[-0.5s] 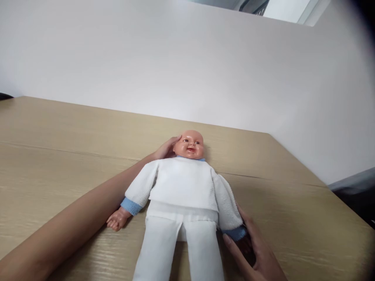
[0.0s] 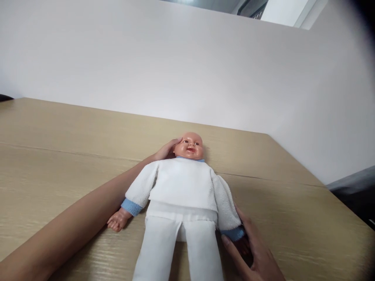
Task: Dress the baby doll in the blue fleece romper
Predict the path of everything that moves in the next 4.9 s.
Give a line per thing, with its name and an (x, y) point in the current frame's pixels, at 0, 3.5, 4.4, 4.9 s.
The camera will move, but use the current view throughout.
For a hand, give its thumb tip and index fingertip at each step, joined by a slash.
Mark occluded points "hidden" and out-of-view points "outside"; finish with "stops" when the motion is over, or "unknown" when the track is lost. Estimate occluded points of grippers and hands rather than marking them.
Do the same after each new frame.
baby doll in white top: (182, 201) (185, 188) stops
right hand: (226, 235)/(227, 206) outside unknown

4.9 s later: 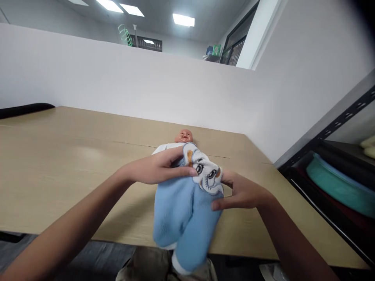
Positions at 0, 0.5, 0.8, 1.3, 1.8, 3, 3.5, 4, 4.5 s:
blue fleece romper: (187, 207) (188, 181) (190, 177) (190, 176) (193, 183) (185, 180) (178, 209) (175, 215) (175, 210)
left hand: (196, 172)/(196, 168) (186, 162)/(182, 158) (183, 156)/(172, 154) (181, 162)/(179, 167) (179, 181)/(187, 175) (175, 178)/(172, 174) (167, 207)/(165, 201) (163, 216)/(164, 210) (164, 204)/(164, 190)
right hand: (212, 205)/(201, 187) (193, 185)/(184, 170) (194, 183)/(181, 168) (193, 180)/(180, 170) (197, 179)/(187, 172) (188, 175)/(191, 173) (184, 205)/(182, 199) (179, 212)/(178, 208) (178, 210)/(176, 200)

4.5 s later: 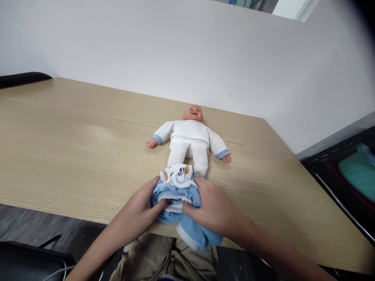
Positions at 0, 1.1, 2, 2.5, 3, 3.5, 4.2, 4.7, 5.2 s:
blue fleece romper: (180, 201) (183, 200) (185, 178) (192, 181) (196, 182) (205, 180) (204, 177) (206, 182) (204, 174)
left hand: (168, 195)/(169, 177) (173, 194)/(174, 186) (165, 175)/(170, 165) (170, 175)/(171, 156) (197, 166)/(191, 160) (209, 172)/(214, 163) (209, 175)/(212, 173) (208, 171)/(212, 174) (194, 180)/(199, 177)
right hand: (184, 202)/(181, 190) (182, 194)/(182, 184) (187, 183)/(187, 177) (200, 173)/(196, 158) (207, 170)/(202, 157) (217, 171)/(208, 164) (219, 188)/(212, 184) (230, 199)/(211, 190) (218, 193)/(201, 171)

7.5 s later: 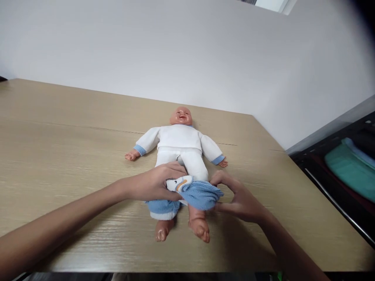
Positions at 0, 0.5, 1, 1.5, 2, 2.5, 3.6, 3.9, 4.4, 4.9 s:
blue fleece romper: (189, 195) (183, 195) (182, 186) (177, 188) (178, 180) (178, 181) (180, 178) (174, 181) (175, 177) (177, 177)
left hand: (186, 201)/(185, 195) (164, 194)/(168, 179) (163, 160)/(160, 163) (164, 156)/(160, 158) (168, 142)/(166, 150) (157, 154)/(164, 150) (159, 153)/(156, 151) (157, 148)/(159, 148) (166, 139)/(163, 146) (157, 143)/(164, 142)
right hand: (207, 205)/(211, 193) (210, 169)/(209, 175) (203, 168)/(202, 171) (200, 164)/(202, 169) (200, 150)/(200, 158) (203, 154)/(197, 154) (201, 157)/(204, 161) (206, 161)/(206, 160) (198, 148)/(199, 152) (202, 151)/(197, 147)

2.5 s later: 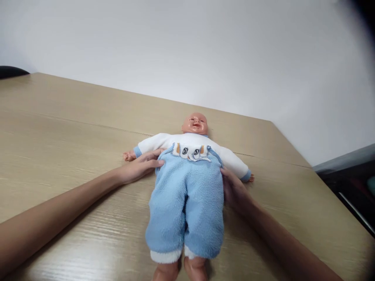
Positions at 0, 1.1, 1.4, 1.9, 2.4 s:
left hand: (166, 162)/(174, 157) (167, 161)/(164, 159) (166, 157)/(168, 155) (177, 147)/(173, 153) (166, 150)/(174, 148)
right hand: (218, 167)/(211, 165) (216, 171)/(219, 176) (222, 176)/(221, 175) (214, 160)/(213, 163) (218, 163)/(211, 157)

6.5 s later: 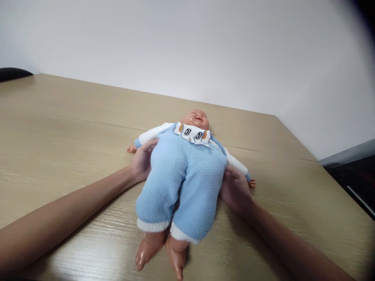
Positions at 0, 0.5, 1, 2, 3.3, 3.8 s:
left hand: (165, 140)/(161, 143) (163, 140)/(161, 143) (166, 136)/(165, 142) (159, 138)/(160, 139) (163, 124)/(161, 129) unknown
right hand: (219, 166)/(219, 170) (223, 167)/(226, 171) (221, 151)/(222, 151) (158, 125)/(153, 122) (176, 130)/(177, 132) (182, 128)/(185, 132)

